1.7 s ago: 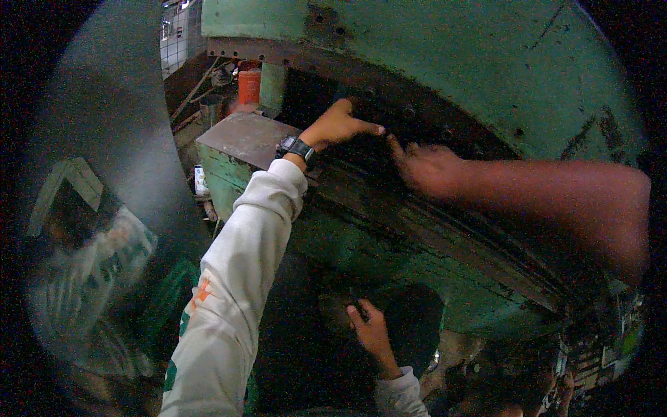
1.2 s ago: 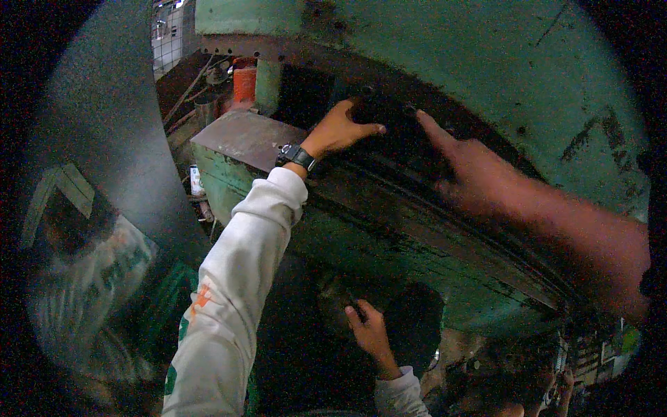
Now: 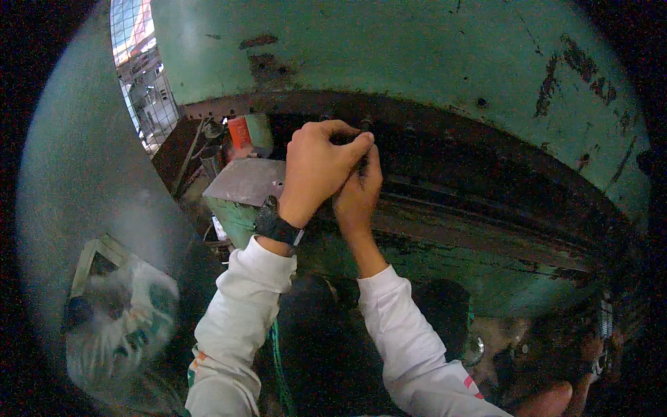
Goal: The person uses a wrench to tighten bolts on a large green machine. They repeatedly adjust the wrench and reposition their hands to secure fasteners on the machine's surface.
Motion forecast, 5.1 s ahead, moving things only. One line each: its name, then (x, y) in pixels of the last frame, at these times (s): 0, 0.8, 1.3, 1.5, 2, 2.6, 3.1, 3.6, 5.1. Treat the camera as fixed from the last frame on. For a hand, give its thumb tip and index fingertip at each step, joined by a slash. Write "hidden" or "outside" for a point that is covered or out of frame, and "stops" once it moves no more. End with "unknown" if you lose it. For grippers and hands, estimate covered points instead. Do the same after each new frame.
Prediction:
black hex wrench: (364, 164) (354, 186) (363, 189) (371, 189) hidden hidden hidden (374, 161) (355, 321)
left hand: (365, 137)/(352, 135) (366, 131)/(345, 139) (382, 136)/(359, 142) (387, 136)/(364, 146) (380, 136)/(363, 150) (375, 143)/(358, 153) (377, 135)/(356, 145) (375, 132)/(358, 139) (306, 162)/(291, 147)
right hand: (350, 151)/(351, 133) (348, 197)/(347, 192) (366, 190)/(354, 209) (375, 192)/(364, 213) (349, 202)/(341, 190) (370, 195)/(351, 192) (388, 186)/(370, 165) (356, 154)/(352, 153) (355, 314)/(356, 322)

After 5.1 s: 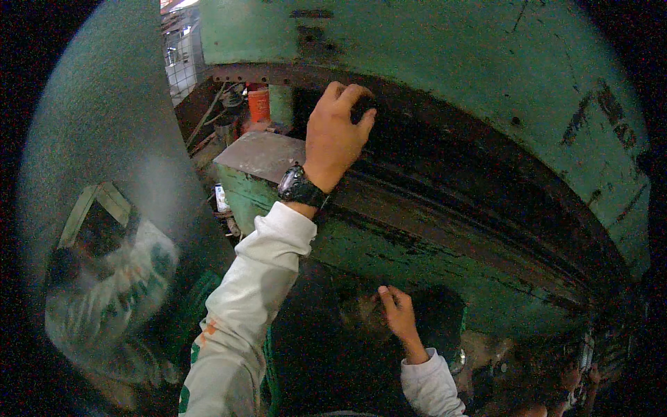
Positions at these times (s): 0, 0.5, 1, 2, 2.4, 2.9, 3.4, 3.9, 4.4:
black hex wrench: (379, 296) (378, 296) (358, 307) (380, 229) (365, 286) (349, 297) (350, 308) (328, 307) hidden
left hand: (373, 111)/(363, 94) (345, 141)/(331, 135) (363, 106)/(346, 88) (345, 156)/(341, 161) (364, 122)/(344, 114) (352, 102)/(334, 111) (343, 124)/(343, 87) (318, 121)/(314, 80) (276, 106)/(256, 82)
right hand: (381, 288)/(378, 299) (367, 293)/(371, 299) (345, 308)/(355, 300) (376, 236)/(375, 237) (352, 280)/(359, 281) (341, 299)/(347, 298) (342, 312)/(347, 306) (319, 312)/(318, 300) (380, 252)/(383, 243)

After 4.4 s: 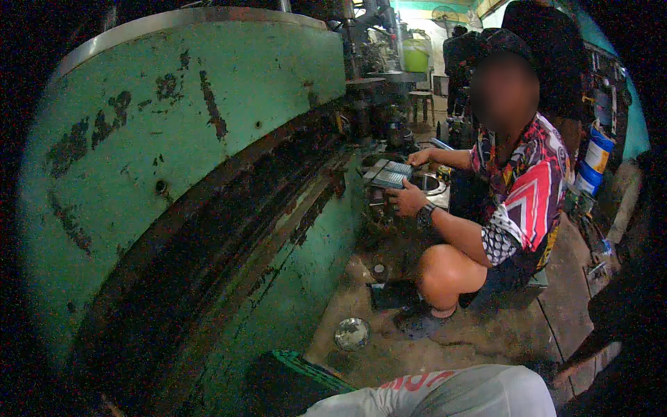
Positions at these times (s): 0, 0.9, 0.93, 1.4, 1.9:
right hand: (249, 387)/(242, 375) (393, 268)/(386, 264) (397, 260)/(390, 257) (415, 187)/(405, 194) (406, 187)/(390, 193)

